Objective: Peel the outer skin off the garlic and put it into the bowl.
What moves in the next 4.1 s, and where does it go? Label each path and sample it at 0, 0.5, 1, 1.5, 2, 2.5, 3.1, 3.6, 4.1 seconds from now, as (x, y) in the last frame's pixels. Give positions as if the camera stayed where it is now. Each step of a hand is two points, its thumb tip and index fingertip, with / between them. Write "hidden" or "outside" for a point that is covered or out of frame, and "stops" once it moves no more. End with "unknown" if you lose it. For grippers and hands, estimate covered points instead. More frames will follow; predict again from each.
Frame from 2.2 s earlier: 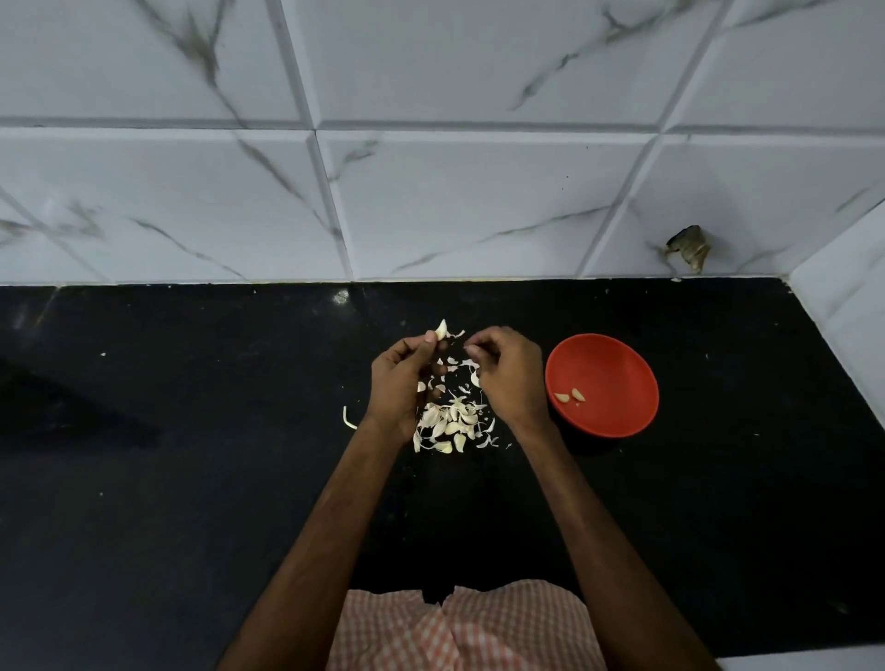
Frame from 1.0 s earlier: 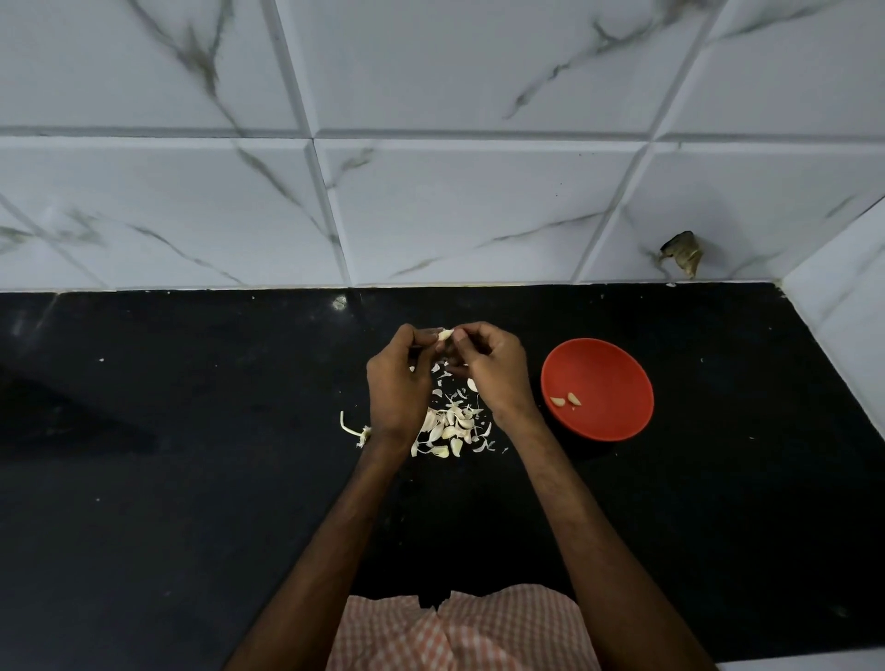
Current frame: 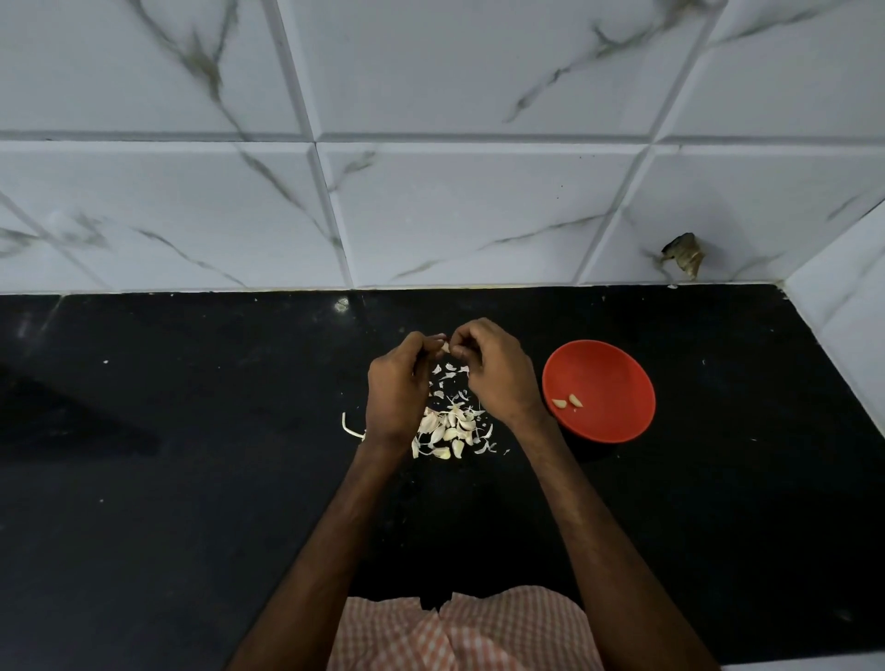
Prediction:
left hand: (431, 351)/(434, 347) (435, 353)/(436, 334) (444, 347)/(442, 329) (434, 347)/(433, 330) (436, 344)/(434, 336) (443, 349)/(439, 351) (430, 343)/(440, 334) (439, 345)/(445, 344) (438, 357)/(443, 361)
right hand: (455, 349)/(453, 347) (451, 338)/(453, 338) (457, 335)/(456, 337) (465, 344)/(459, 337) (451, 342)/(446, 340) (457, 344)/(452, 341) (476, 343)/(459, 334) (452, 343)/(447, 337) (451, 351)/(442, 347)

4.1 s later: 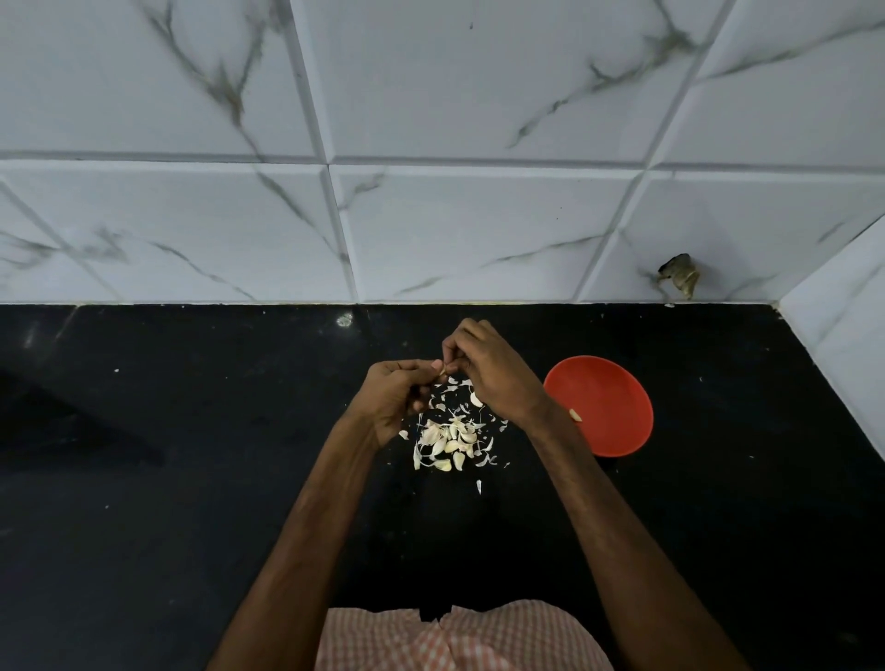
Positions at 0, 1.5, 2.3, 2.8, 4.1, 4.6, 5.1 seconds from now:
garlic clove: (444, 367) (450, 383) (576, 397) hidden (556, 411) stops
left hand: (442, 369)/(446, 372) (444, 389)/(447, 377) (458, 432)/(460, 419) (448, 458)/(453, 432) (450, 412)/(454, 414) (483, 416)/(472, 413) (473, 420)/(481, 429)
right hand: (454, 363)/(445, 359) (489, 394)/(473, 376) (575, 404)/(575, 394) (545, 403)/(542, 385) (490, 406)/(486, 405) (478, 404)/(482, 411) (481, 396)/(481, 416)

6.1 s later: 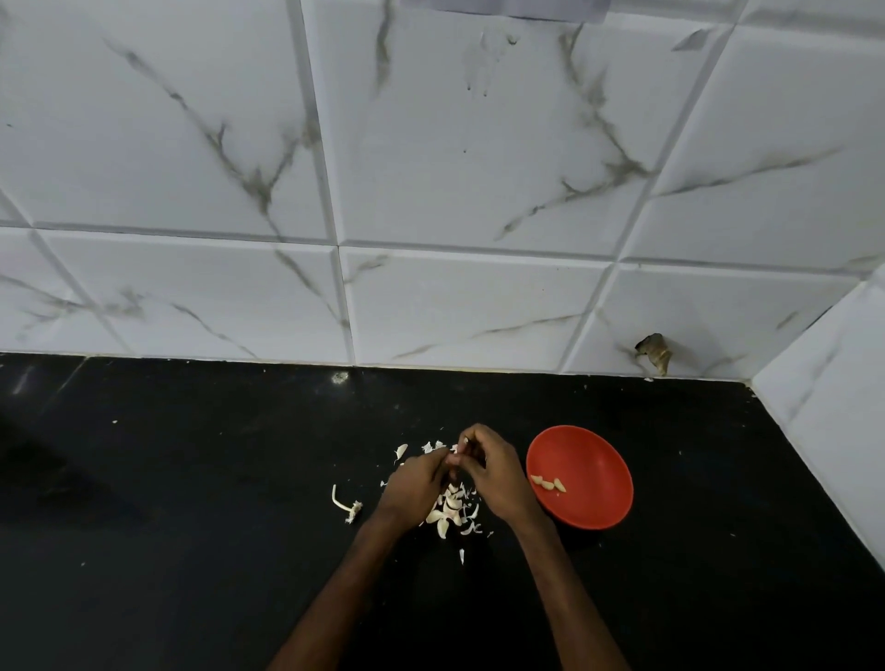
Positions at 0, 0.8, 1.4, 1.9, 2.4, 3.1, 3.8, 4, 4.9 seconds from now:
garlic clove: (454, 450) (457, 409) (457, 413) (461, 412) (463, 411) (453, 403) (466, 426) (465, 419) (454, 408)
left hand: (452, 459)/(454, 480) (454, 411)/(451, 429) (452, 417)/(447, 424) (454, 417)/(451, 423) (456, 416)/(451, 422) (446, 406)/(457, 433) (459, 435)/(457, 437) (458, 417)/(452, 441) (449, 399)/(446, 426)
right hand: (453, 457)/(459, 453) (466, 410)/(463, 408) (467, 414)/(462, 417) (462, 417)/(457, 421) (467, 415)/(461, 421) (465, 413)/(473, 432) (467, 407)/(471, 432) (465, 400)/(463, 423) (460, 390)/(452, 425)

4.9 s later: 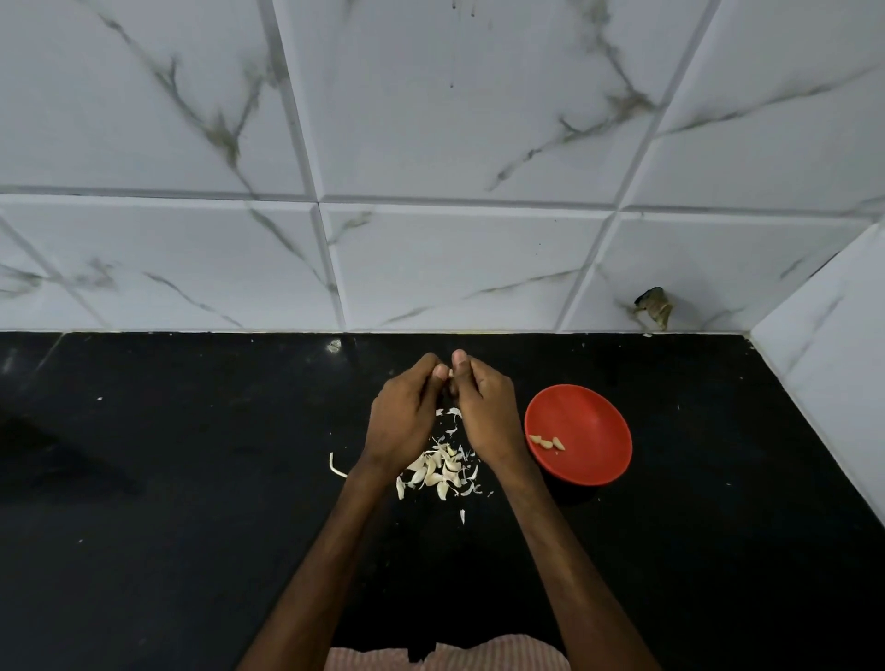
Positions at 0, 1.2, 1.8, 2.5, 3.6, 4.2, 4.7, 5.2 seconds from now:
garlic clove: (449, 372) (451, 366) (443, 368) (435, 370) (450, 369) (456, 373) (460, 373) (458, 406)
left hand: (444, 363)/(442, 391) (438, 362)/(436, 386) (443, 385)/(445, 387) (435, 376)/(433, 380) (443, 371)/(444, 381) (451, 377)/(454, 370) (456, 390)/(448, 363) (452, 405)/(443, 408)
right hand: (455, 353)/(449, 390) (458, 352)/(454, 379) (450, 357)/(436, 392) (451, 371)/(446, 370) (456, 369)/(455, 367) (458, 380)/(455, 379) (469, 370)/(467, 367) (459, 402)/(454, 405)

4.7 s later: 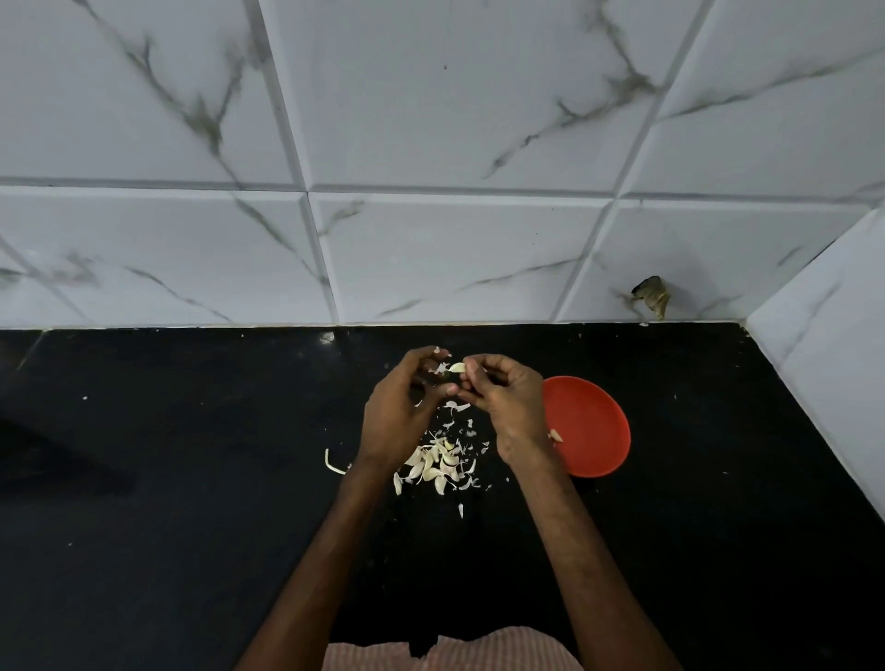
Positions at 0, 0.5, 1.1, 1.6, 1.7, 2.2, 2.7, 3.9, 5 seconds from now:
garlic clove: (458, 368) (456, 401) (450, 386) (461, 377) (464, 376) (558, 427) (546, 436) stops
left hand: (453, 386)/(445, 358) (450, 401)/(441, 404) (440, 381)/(436, 391) (445, 375)/(450, 380) (439, 372)/(442, 375) (437, 414)/(440, 407) (436, 422)/(427, 406) (455, 407)/(456, 409) (450, 399)/(454, 394)
right hand: (467, 365)/(465, 361) (457, 397)/(451, 400) (454, 383)/(444, 375) (460, 380)/(453, 362) (464, 379)/(458, 365) (562, 429)/(562, 424) (561, 414)/(561, 412) (457, 401)/(458, 410) (462, 389)/(455, 409)

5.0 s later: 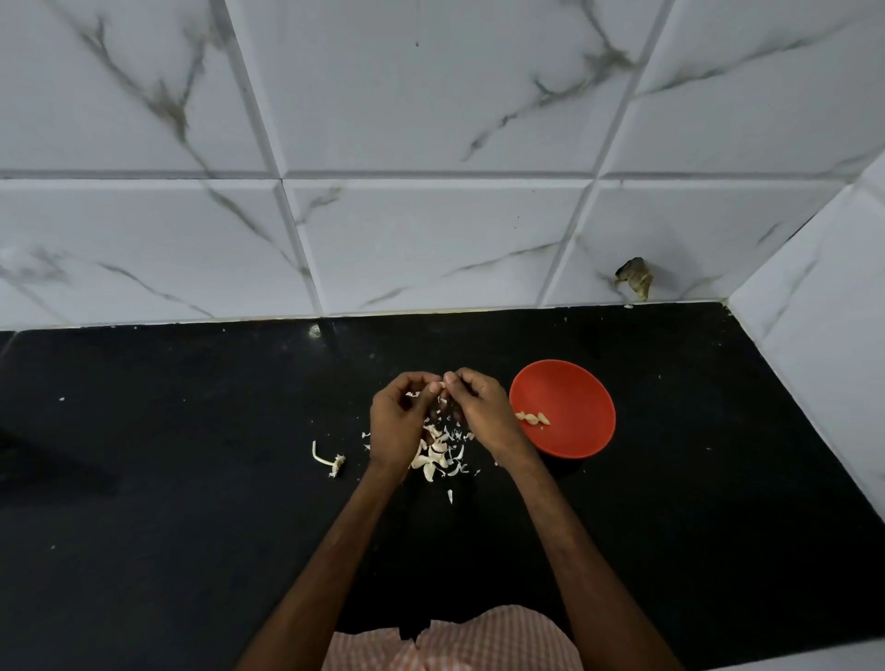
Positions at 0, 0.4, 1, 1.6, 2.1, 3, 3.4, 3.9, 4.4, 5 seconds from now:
small garlic clove: (442, 385) (431, 380) (438, 386) (423, 380) (417, 376) (500, 414) (537, 431) stops
unpeeled garlic clove: hidden hidden hidden hidden hidden hidden (402, 455) (422, 437) (412, 426) (419, 429)
left hand: (434, 385)/(438, 380) (427, 381)/(434, 383) (431, 389)/(435, 383) (424, 382)/(425, 376) (414, 381)/(417, 374) (402, 434)/(405, 418) (414, 465)/(404, 450) (412, 438)/(417, 445) (409, 423)/(412, 438) (412, 420)/(415, 435)
right hand: (446, 376)/(439, 396) (440, 385)/(434, 403) (447, 382)/(440, 385) (447, 379)/(443, 383) (448, 393)/(452, 388) (548, 390)/(531, 385) (446, 430)/(437, 419) (415, 446)/(417, 441) (414, 434)/(412, 435) (428, 423)/(422, 440)

